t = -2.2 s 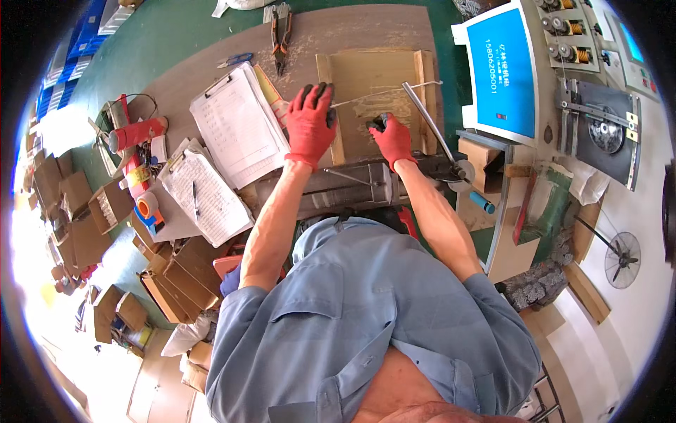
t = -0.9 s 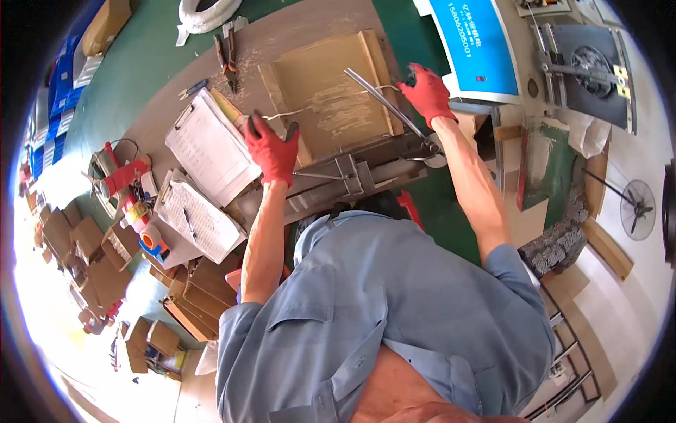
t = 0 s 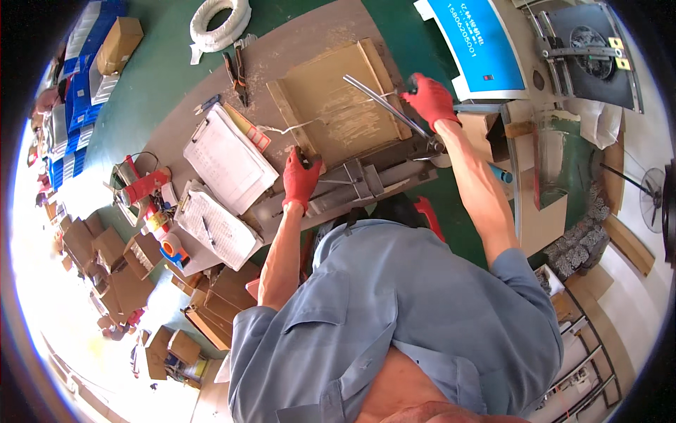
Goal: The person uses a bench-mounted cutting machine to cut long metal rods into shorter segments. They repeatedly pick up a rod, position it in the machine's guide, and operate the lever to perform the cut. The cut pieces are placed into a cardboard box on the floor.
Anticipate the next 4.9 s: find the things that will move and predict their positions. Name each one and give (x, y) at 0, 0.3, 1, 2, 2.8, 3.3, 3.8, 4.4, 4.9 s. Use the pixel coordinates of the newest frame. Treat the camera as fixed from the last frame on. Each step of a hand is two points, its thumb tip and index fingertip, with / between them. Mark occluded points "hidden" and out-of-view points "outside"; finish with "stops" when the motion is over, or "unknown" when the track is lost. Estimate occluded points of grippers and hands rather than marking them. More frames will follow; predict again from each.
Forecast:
white string: (338, 113) (335, 76) stops
red plastic stool: (428, 216) (428, 216) (413, 245) (428, 223) stops
bundle of thin metal rods: hidden hidden hidden (539, 152) (529, 135) (532, 138) (537, 150) (543, 163) (540, 148)
left hand: (318, 160)/(293, 148) (315, 153)/(295, 132) (425, 158)/(443, 150) (432, 151)/(445, 137) (421, 147)/(431, 131) (427, 145)/(438, 132) (424, 143)/(434, 128) stops
right hand: (404, 93)/(415, 78) (473, 124)/(482, 114) (419, 238)/(424, 239) (459, 175)/(465, 165) (530, 146)/(534, 142) (532, 150)/(539, 147) (529, 171)/(530, 169) (532, 169)/(541, 163) (544, 138)/(560, 140)

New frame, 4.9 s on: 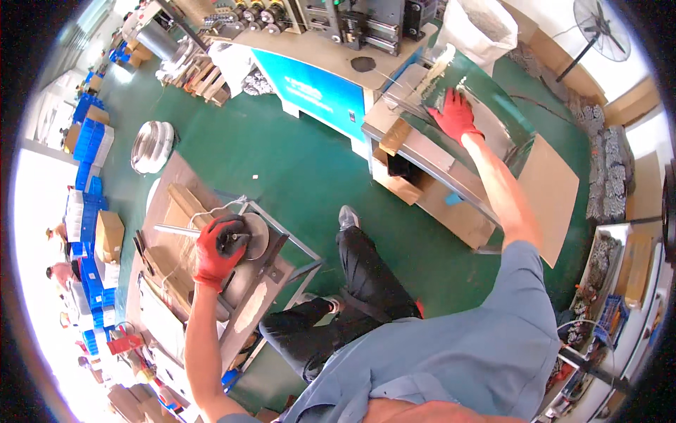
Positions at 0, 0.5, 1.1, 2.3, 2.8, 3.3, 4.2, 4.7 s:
bundle of thin metal rods: (444, 123) (441, 127) (430, 135) (514, 107) (538, 98) (535, 91) (174, 282) (146, 295)
left hand: (244, 244)/(237, 224) (252, 246)/(239, 228) (242, 244)/(235, 227) (238, 246)/(230, 226) (240, 243)/(231, 223) (323, 244)/(266, 217) (223, 317)/(220, 309) (208, 336)/(198, 330)
right hand: (431, 107)/(450, 88) (430, 127)/(429, 114) (419, 146)/(423, 129) (504, 91)/(516, 86) (537, 80)/(533, 82) (564, 46)/(535, 31) (186, 302)/(180, 286) (174, 320)/(168, 311)

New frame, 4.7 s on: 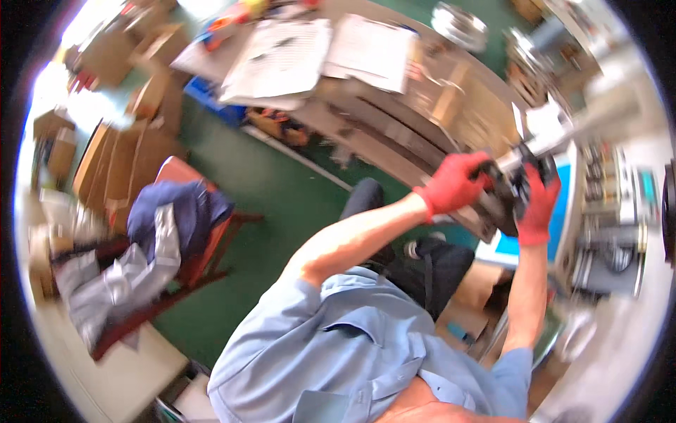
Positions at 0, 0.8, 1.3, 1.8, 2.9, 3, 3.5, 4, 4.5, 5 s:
bundle of thin metal rods: (549, 143) (579, 174) (563, 165) (580, 160) (564, 185) (564, 186) (553, 195) (561, 190) (570, 188) (581, 195)
bundle of thin metal rods: hidden hidden hidden hidden hidden hidden hidden (559, 160) (384, 100) (381, 108)
left hand: (485, 179)/(491, 168) (532, 194)/(536, 184) (510, 193)/(513, 187) (512, 199)/(516, 194) (529, 200)/(527, 200) (527, 200)/(527, 199) (515, 197)/(516, 193) (498, 183)/(504, 171) (352, 125)/(352, 103) (359, 137)/(343, 94)
right hand: (525, 161)/(525, 151) (582, 182)/(582, 172) (556, 182)/(562, 175) (560, 186)/(562, 176) (546, 205)/(543, 196) (544, 205)/(542, 196) (535, 200)/(533, 195) (537, 189)/(531, 186) (548, 191)/(550, 180) (560, 200)/(564, 187)

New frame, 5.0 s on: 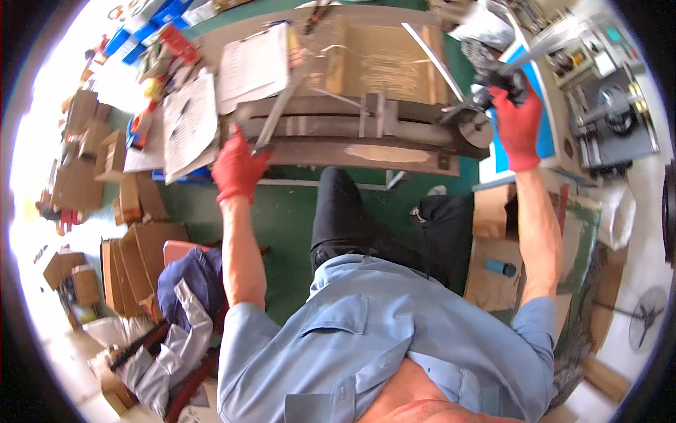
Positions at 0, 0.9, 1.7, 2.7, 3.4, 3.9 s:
bundle of thin metal rods: (518, 66) (520, 71) (516, 50) (530, 35) (489, 88) (479, 116)
left hand: (268, 151)/(235, 126) (457, 122)/(462, 107) (454, 120)/(458, 103) (458, 100)/(460, 89) (426, 99)/(426, 96) (424, 119)/(420, 117)
right hand: (496, 87)/(490, 70) (477, 98)/(476, 82) unknown

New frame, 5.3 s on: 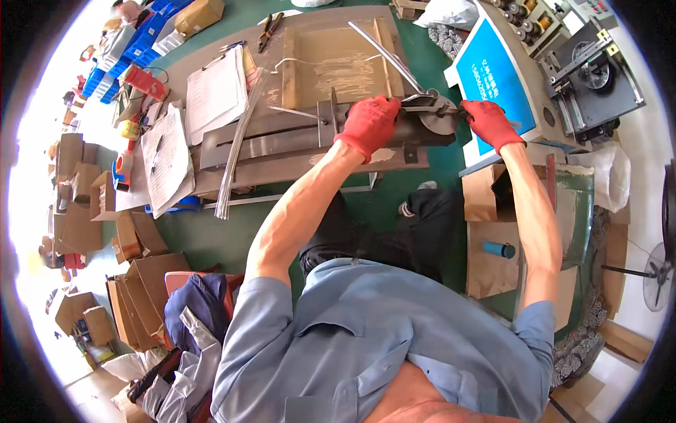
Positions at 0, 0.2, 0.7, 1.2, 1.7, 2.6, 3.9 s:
bundle of thin metal rods: (435, 110) (436, 110) (436, 109) (424, 108) (428, 108) (417, 126) (382, 135)
long silver lever handle: (388, 56) (388, 56) (388, 56) (390, 57) (491, 92) (419, 201) (440, 25)
right hand: (471, 114)/(469, 111) (471, 113)/(469, 111) (461, 115)/(462, 106) (447, 114)/(410, 77) (466, 123)/(447, 88) (425, 132)/(424, 146) (409, 108)/(401, 119)

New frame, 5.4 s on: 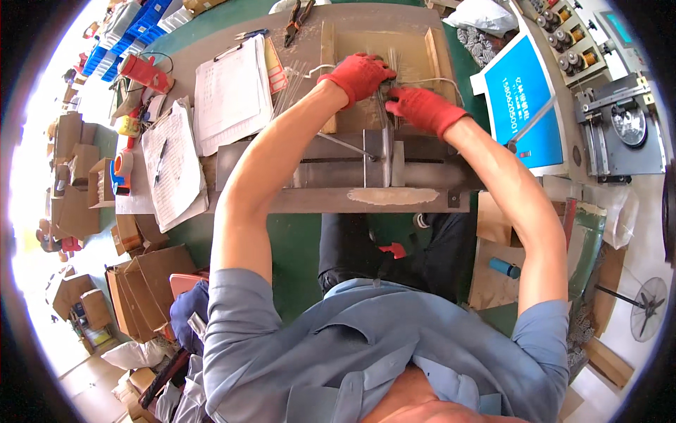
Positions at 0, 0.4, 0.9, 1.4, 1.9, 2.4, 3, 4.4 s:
thin metal hex key: (345, 145) (345, 145) (355, 148) (348, 166) (359, 170) (359, 171) (356, 170) (365, 169)
left hand: (370, 80)/(391, 71) (343, 95)/(352, 71) (356, 140)/(370, 115) (353, 154)/(360, 142) (359, 146)/(362, 140) (363, 154)/(363, 141) (368, 150)/(365, 137) (355, 153)/(355, 139)
right hand: (399, 109)/(394, 103) (397, 175)/(399, 141) (340, 153)/(333, 142) (328, 164)/(331, 163) (343, 149)/(342, 145) (343, 153)/(342, 149) (330, 138)/(342, 143) (358, 187)/(379, 195)

